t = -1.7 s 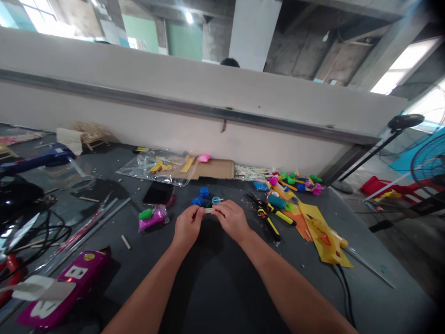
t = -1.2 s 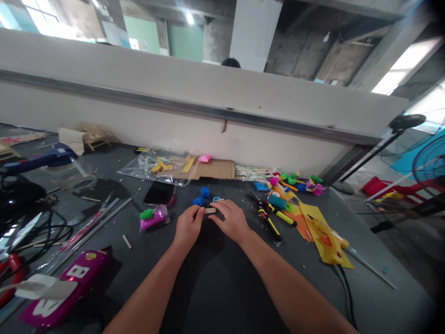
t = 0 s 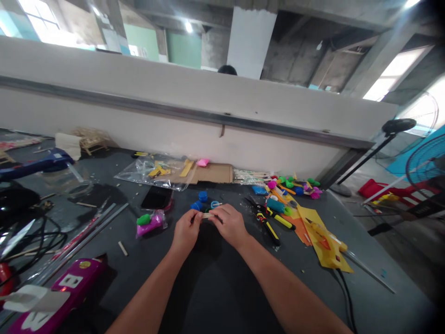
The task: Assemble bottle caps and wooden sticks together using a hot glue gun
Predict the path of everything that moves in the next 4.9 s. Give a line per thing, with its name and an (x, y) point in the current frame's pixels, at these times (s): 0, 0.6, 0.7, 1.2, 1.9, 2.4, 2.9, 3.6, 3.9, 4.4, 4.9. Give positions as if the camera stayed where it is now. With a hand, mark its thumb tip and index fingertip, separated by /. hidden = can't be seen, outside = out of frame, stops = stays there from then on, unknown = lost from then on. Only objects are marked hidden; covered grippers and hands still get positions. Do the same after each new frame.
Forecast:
left hand: (202, 212)/(202, 220) (202, 211)/(204, 215) (204, 212)/(204, 217) (197, 208)/(197, 214) (197, 207)/(198, 214) (197, 208)/(200, 216) (198, 212)/(200, 222) (199, 212)/(202, 219) (205, 219)/(208, 210) (204, 218)/(207, 215) (203, 216)/(204, 208)
right hand: (211, 217)/(208, 213) (211, 214)/(209, 220) (211, 215)/(208, 221) (222, 207)/(214, 207) (216, 209)/(215, 216) (212, 214)/(210, 211) (210, 216)/(207, 215) (209, 217)/(207, 213) (212, 216)/(209, 212) (210, 218)/(208, 215) (214, 214)/(210, 210)

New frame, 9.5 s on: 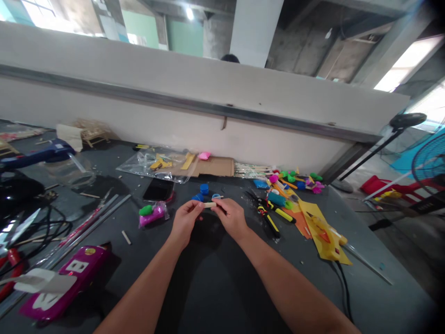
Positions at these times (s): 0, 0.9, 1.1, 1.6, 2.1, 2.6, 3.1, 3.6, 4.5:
left hand: (205, 203)/(204, 208) (205, 202)/(204, 212) (205, 203)/(203, 212) (205, 204)/(205, 210) (202, 202)/(200, 205) (202, 201)/(203, 209) (204, 202)/(203, 210) (204, 204)/(201, 212) (208, 212)/(212, 204)

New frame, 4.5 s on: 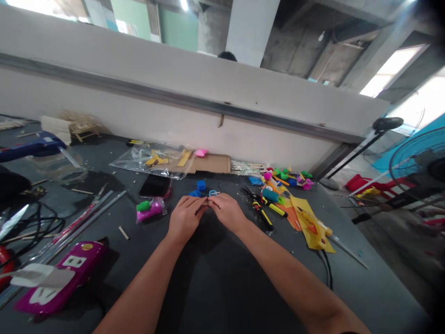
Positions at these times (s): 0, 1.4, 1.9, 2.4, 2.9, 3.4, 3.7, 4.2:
short flat wooden stick: (209, 202) (190, 196) (195, 196) (199, 198) (215, 186) (217, 201) (222, 201) (214, 209)
blue bottle cap: (195, 194) (195, 194) (195, 194) (195, 194) (196, 197) (195, 200) (204, 209) (204, 212)
left hand: (205, 207)/(209, 199) (193, 200)/(191, 199) (196, 202)/(196, 196) (196, 199)/(196, 200) (197, 205)/(199, 193) (198, 205)/(196, 193) (205, 214)/(207, 202) (206, 218)/(208, 205)
right hand: (209, 204)/(205, 201) (241, 205)/(240, 201) (199, 197)/(195, 194) (203, 196)/(200, 194) (221, 186)/(219, 186) (221, 199)/(220, 196) (224, 198)/(224, 197) (215, 206)/(216, 205)

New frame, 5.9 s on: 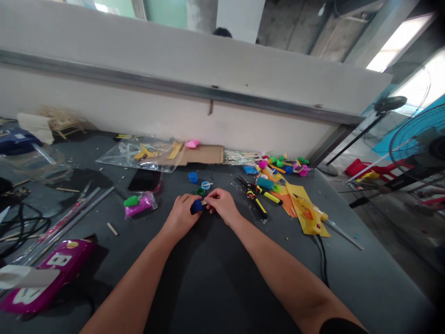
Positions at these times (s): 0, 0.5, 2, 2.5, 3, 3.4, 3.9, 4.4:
blue bottle cap: (197, 206) (197, 206) (198, 204) (199, 203) (200, 205) (201, 205) (192, 199) (190, 194)
left hand: (198, 210)/(202, 199) (199, 211)/(201, 200) (200, 208)/(202, 198) (199, 208)/(200, 198) (201, 209)/(203, 200) (202, 208)/(202, 200) (193, 204)/(194, 193) (198, 201)/(200, 201)

